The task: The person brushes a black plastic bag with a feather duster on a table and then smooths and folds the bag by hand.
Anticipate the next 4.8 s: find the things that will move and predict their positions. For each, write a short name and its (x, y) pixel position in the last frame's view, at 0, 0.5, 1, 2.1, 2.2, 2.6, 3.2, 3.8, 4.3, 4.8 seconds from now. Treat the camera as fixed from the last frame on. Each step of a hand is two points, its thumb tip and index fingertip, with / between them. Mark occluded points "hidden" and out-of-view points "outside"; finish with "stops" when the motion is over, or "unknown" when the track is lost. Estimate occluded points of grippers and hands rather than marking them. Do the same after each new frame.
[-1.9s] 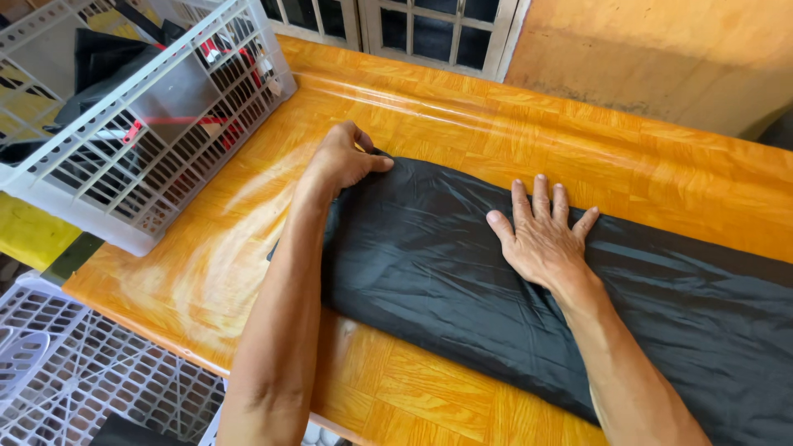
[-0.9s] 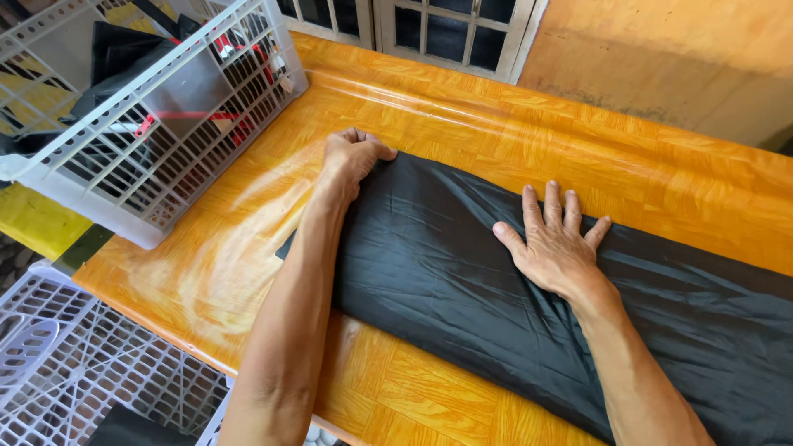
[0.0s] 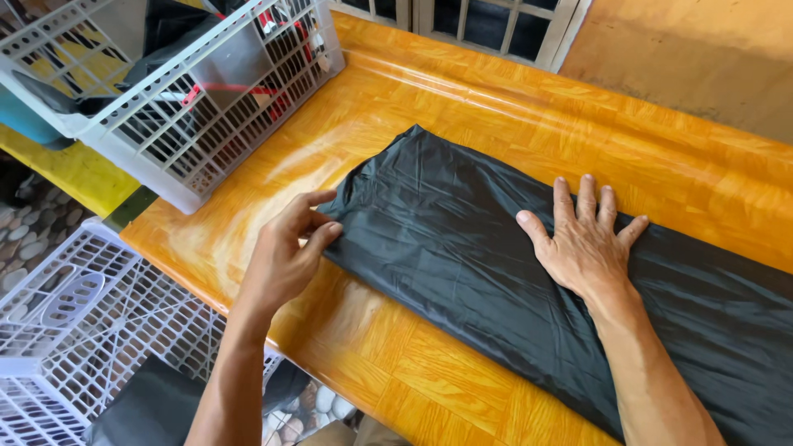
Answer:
left hand: (337, 226)/(337, 191) (320, 253)/(313, 225) (317, 229)/(318, 209) (425, 138)/(408, 140) (402, 133)/(403, 138) (406, 129)/(397, 124) (409, 128)/(397, 116) (425, 116)/(413, 123) (394, 124)/(407, 127) (408, 141)/(408, 139)
right hand: (527, 210)/(561, 182) (521, 214)/(560, 183) (521, 213)/(561, 183) (511, 216)/(561, 182) stops

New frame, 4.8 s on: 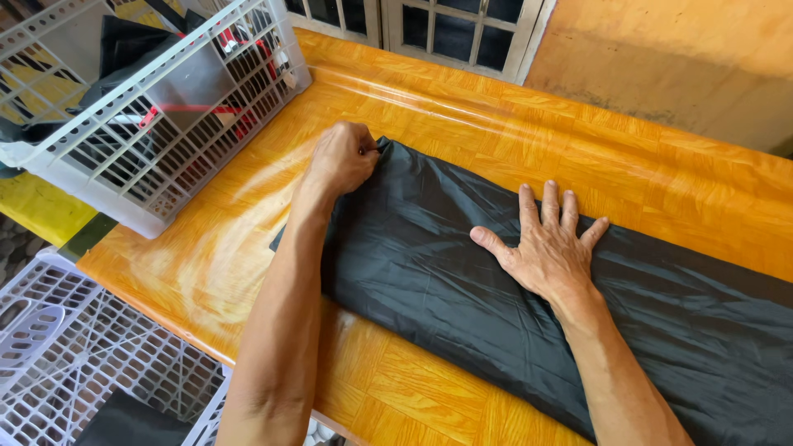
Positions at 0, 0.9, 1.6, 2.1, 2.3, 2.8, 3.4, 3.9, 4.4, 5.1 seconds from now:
black plastic bag: (564, 308) (564, 309) (563, 312) (569, 310) (575, 312) (567, 311) (582, 323) (551, 311) (565, 311) (580, 316)
left hand: (375, 156)/(375, 154) (382, 156)/(384, 159) (390, 167)/(384, 146) (486, 213)/(487, 184) (485, 211)/(480, 176) (424, 210)/(403, 171) (494, 313)/(477, 230) (486, 316)/(474, 229) (481, 312)/(475, 222) (480, 325)/(474, 228)
right hand: (476, 227)/(524, 190) (476, 227)/(524, 190) (477, 226)/(524, 190) (476, 227)/(525, 190) (481, 222)/(526, 187) (480, 222)/(526, 187) (465, 242)/(511, 180) (711, 370)/(760, 326) (568, 283)/(594, 234) (613, 431)/(635, 331)

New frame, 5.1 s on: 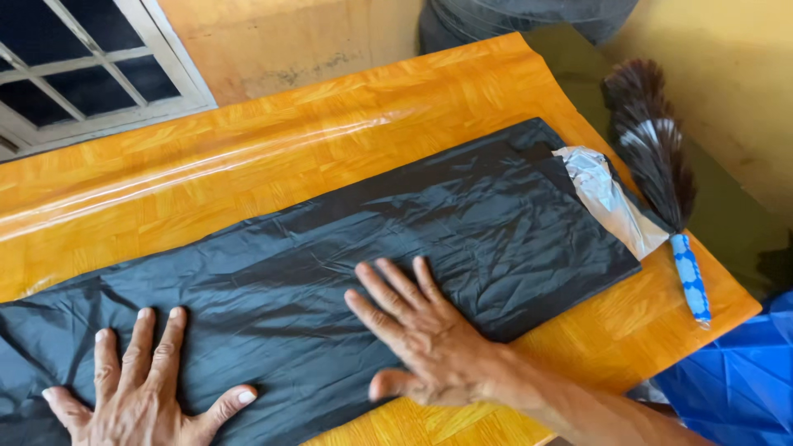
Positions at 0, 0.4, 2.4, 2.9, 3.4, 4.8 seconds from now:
black plastic bag: (316, 310) (306, 317) (310, 314) (314, 316) (326, 306) (340, 288)
left hand: (257, 389)/(177, 310) (257, 393)/(181, 309) (130, 424)/(48, 402) (136, 421)/(53, 400) (177, 304)/(136, 267) (237, 233)/(232, 232)
right hand: (376, 394)/(349, 292) (547, 235)/(555, 185) (381, 316)/(367, 227) (181, 354)/(189, 270) (207, 334)/(219, 255) (353, 189)/(356, 184)

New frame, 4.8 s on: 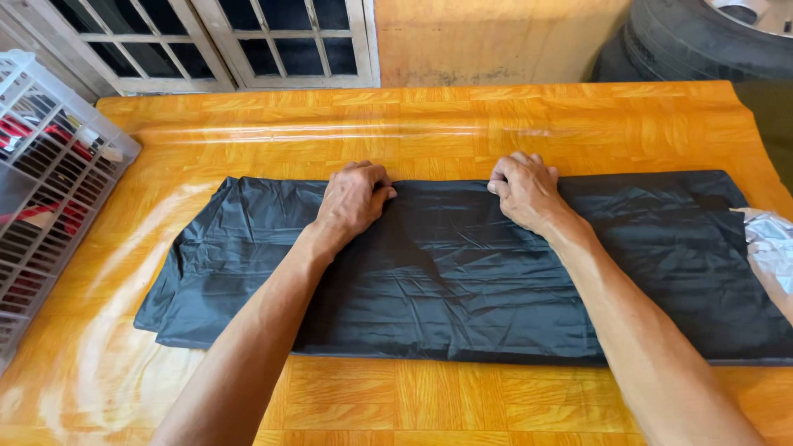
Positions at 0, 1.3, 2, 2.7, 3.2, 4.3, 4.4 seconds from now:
left hand: (391, 191)/(388, 189) (470, 262)/(476, 205) (466, 259)/(475, 204) (468, 260)/(474, 205) (468, 258)/(475, 203) (467, 274)/(475, 206) (466, 275)/(475, 205)
right hand: (494, 188)/(498, 185) (473, 279)/(508, 209) (669, 299)/(702, 247) outside (538, 354)/(533, 271) (593, 317)/(611, 225) (515, 352)/(513, 262)

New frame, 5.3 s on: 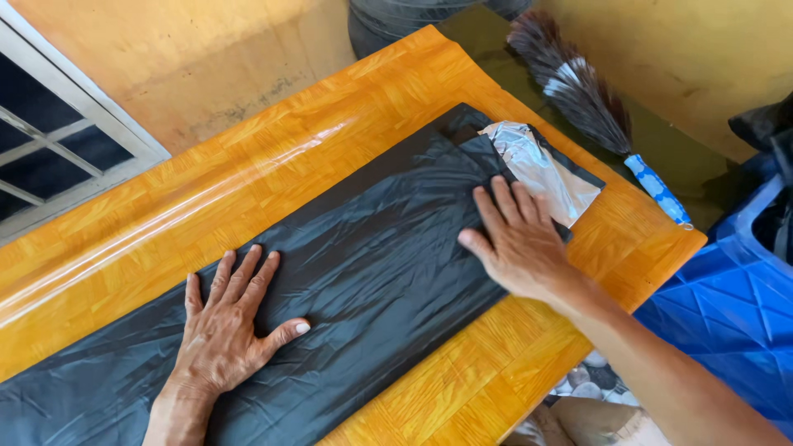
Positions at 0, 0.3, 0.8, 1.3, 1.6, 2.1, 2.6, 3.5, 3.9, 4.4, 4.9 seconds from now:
black plastic bag: (285, 341) (278, 348) (281, 346) (279, 342) (291, 337) (298, 329) (302, 327) (294, 341) (305, 327) (316, 315) (311, 319)
left hand: (303, 326)/(276, 254) (303, 326)/(275, 254) (302, 329)/(277, 257) (305, 325)/(275, 254) (311, 324)/(275, 253) (309, 323)/(262, 266) (327, 347)/(263, 323) outside (373, 363)/(314, 315) outside (324, 331)/(275, 282)
right hand: (463, 234)/(477, 189) (389, 380)/(371, 295) (298, 373)/(281, 282) (389, 177)/(425, 140) (257, 288)/(253, 237) (279, 266)/(258, 232) (263, 286)/(255, 237) (257, 303)/(257, 236) (278, 276)/(261, 235) stops

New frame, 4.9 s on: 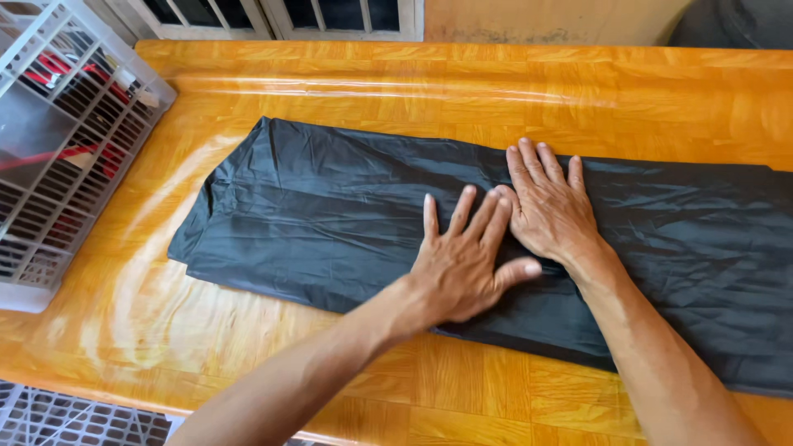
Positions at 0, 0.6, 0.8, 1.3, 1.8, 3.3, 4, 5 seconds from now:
left hand: (538, 266)/(509, 197) (498, 198)/(480, 155) (478, 192)/(460, 146) (416, 172)/(392, 133) (390, 161)/(347, 127) (322, 146)/(288, 132) (309, 134)/(271, 125) (341, 250)/(290, 214)
right hand: (501, 189)/(512, 148) (497, 192)/(506, 153) (497, 189)/(509, 150) (499, 189)/(512, 148) (497, 188)/(510, 150) (437, 176)/(453, 143) (429, 180)/(452, 142) (427, 184)/(452, 142)

